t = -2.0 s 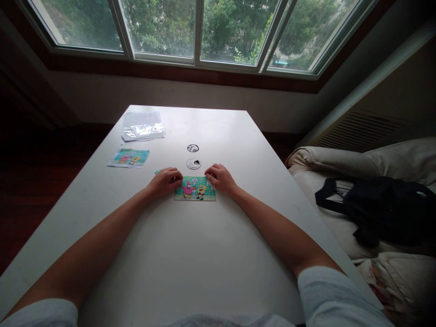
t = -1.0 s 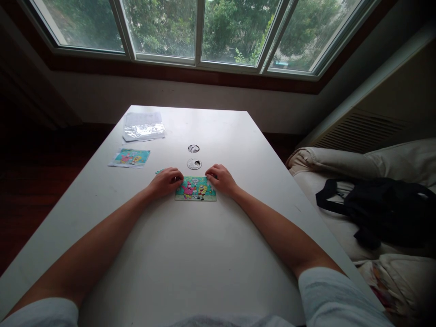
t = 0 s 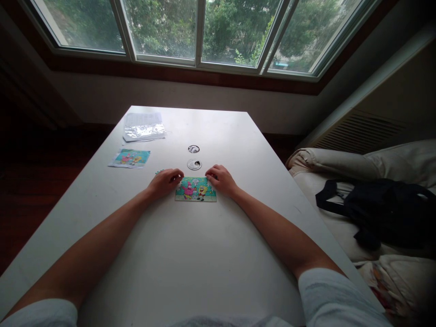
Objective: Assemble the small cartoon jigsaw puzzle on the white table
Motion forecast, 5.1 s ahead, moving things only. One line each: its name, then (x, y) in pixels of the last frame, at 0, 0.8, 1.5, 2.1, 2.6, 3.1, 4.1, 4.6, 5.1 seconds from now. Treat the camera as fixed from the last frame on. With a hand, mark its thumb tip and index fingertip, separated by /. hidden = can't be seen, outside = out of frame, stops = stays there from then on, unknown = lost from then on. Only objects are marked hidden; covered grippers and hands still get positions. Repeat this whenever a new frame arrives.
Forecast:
left hand: (180, 178)/(183, 178) (181, 177)/(182, 176) (180, 183)/(181, 183) (179, 185)/(181, 186) (179, 185)/(180, 186) (179, 186)/(180, 186) (183, 188)/(180, 187) (182, 188)/(182, 186) (177, 186)/(182, 186)

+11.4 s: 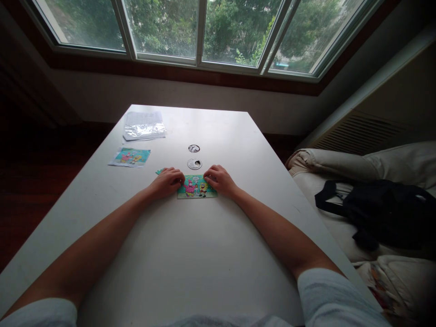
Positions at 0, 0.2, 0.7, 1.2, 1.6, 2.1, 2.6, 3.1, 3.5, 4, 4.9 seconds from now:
left hand: (179, 184)/(182, 184) (179, 184)/(182, 184) (179, 184)/(182, 184) (179, 184)/(183, 184) (179, 183)/(183, 184) (179, 183)/(183, 184) (179, 183)/(182, 184) (179, 183)/(183, 184) (179, 183)/(182, 184) (179, 183)/(182, 184) (160, 167)/(164, 166)

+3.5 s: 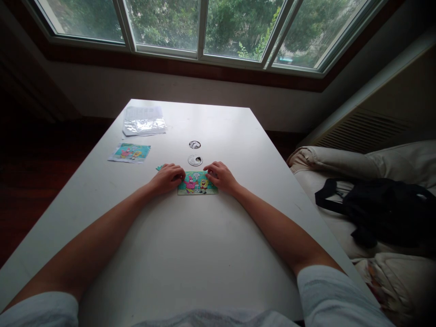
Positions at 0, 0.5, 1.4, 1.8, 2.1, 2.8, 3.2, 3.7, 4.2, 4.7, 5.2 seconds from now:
small teal jigsaw piece: hidden hidden (167, 167) (176, 168) (174, 168) (173, 168) (170, 169) (177, 172) (178, 173) (180, 175) hidden
left hand: (180, 180)/(183, 180) (180, 179)/(183, 180) (160, 163)/(164, 162) (171, 168)/(175, 167) (176, 170)/(180, 163) (175, 173)/(177, 170) (175, 171)/(176, 168) (177, 170)/(179, 169) (180, 173)/(180, 173) (180, 176)/(181, 177) (181, 177)/(181, 176)

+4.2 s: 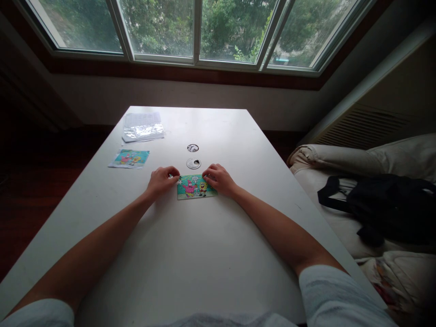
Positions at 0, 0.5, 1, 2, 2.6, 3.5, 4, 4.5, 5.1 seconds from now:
left hand: (178, 177)/(179, 177) (179, 180)/(180, 180) (180, 181)/(180, 180) (181, 184)/(184, 182) (184, 187)/(185, 185) (165, 171)/(169, 172) (166, 173)/(167, 172) (163, 170)/(167, 169) (164, 179)/(165, 176)

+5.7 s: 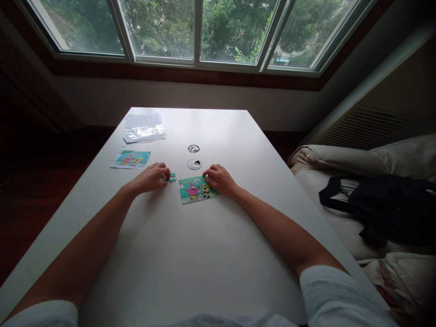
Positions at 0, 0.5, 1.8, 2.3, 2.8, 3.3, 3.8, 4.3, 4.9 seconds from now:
small teal jigsaw piece: (164, 176) hidden (166, 175) (167, 176) (169, 178) (171, 179) (173, 179) (176, 179) (177, 178)
left hand: (165, 182)/(169, 180) (166, 182)/(167, 182) (167, 180)/(168, 179) (169, 180)/(172, 179) (173, 180)/(173, 180) (177, 182)/(176, 183) (177, 182)/(175, 182) (178, 182)/(177, 183) (177, 181)/(179, 182)

